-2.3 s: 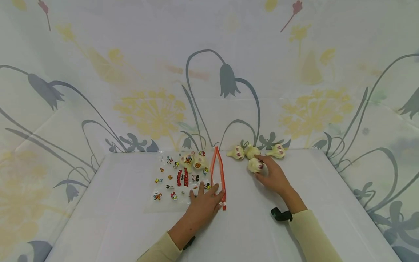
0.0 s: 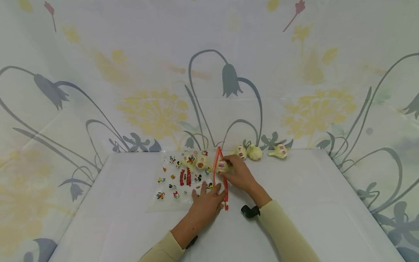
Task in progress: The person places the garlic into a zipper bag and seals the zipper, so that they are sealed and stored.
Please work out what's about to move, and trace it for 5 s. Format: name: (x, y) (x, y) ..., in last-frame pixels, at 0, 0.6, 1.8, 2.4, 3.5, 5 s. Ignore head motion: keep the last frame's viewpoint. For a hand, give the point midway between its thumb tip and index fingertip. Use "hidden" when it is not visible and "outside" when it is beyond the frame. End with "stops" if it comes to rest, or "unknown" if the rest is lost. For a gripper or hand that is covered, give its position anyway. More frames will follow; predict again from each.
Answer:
white garlic bulb: (223, 167) (215, 166) (206, 166) stops
right hand: (223, 165) (220, 165) (215, 165) (223, 164) (250, 149) (260, 154)

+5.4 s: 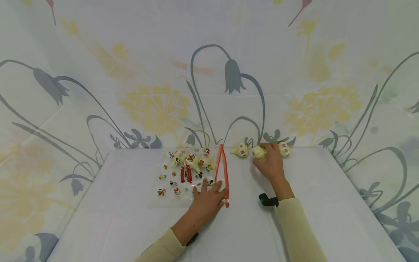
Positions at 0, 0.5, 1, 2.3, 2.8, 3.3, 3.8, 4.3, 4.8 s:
white garlic bulb: (259, 152) (252, 151) (245, 153) (226, 162) (224, 163) (221, 163) (217, 163) (211, 161) (206, 160)
right hand: (258, 151) (250, 150) (244, 152) (226, 161) (226, 161) (226, 162) (224, 164) (221, 164) (220, 163)

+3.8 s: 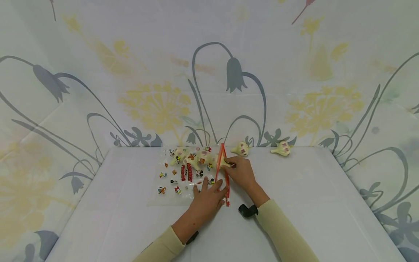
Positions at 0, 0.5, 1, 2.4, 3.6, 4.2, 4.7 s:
white garlic bulb: (218, 162) (212, 159) (207, 159) stops
right hand: (225, 163) (221, 163) (220, 162) (242, 158) (285, 148) (289, 146) (285, 148)

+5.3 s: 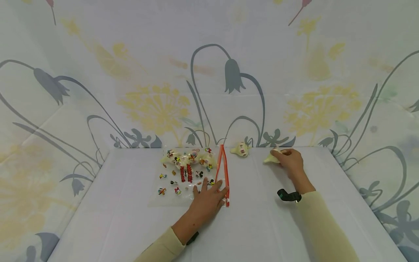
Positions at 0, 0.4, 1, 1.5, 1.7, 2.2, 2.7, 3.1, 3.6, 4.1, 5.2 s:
white garlic bulb: (274, 157) (267, 161) (258, 164) (243, 166) (238, 167) (228, 170) (225, 169) (222, 169) (216, 169) (211, 167) (202, 167)
right hand: (277, 152) (268, 156) (257, 161) (241, 165) (236, 167) (227, 169) (226, 168) (225, 169) (221, 168) (218, 168) (210, 167)

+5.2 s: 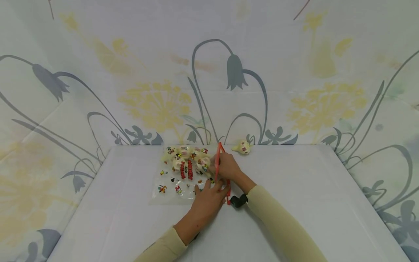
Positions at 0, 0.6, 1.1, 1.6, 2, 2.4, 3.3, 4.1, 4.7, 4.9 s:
white garlic bulb: (244, 147) (244, 147) (244, 147) (244, 147) (244, 147) (244, 147) (244, 147) (246, 151) (238, 156) (235, 158)
right hand: (211, 165) (212, 169) (212, 167) (223, 166) (236, 156) (250, 146) (248, 146) (250, 151) (240, 153) (236, 156)

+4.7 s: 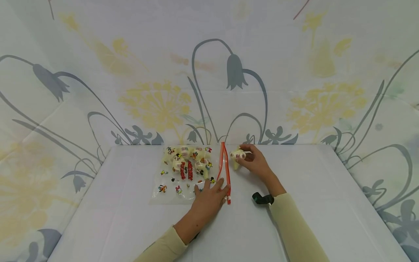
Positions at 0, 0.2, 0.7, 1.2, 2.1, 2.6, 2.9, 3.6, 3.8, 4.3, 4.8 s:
white garlic bulb: (238, 156) (235, 157) (231, 160) (228, 163) (215, 167) (212, 168) (208, 168) (200, 168) stops
right hand: (240, 153) (236, 155) (231, 160) (227, 161) (221, 167) (220, 170) (217, 170) (211, 166) (211, 165) (213, 167) (221, 170)

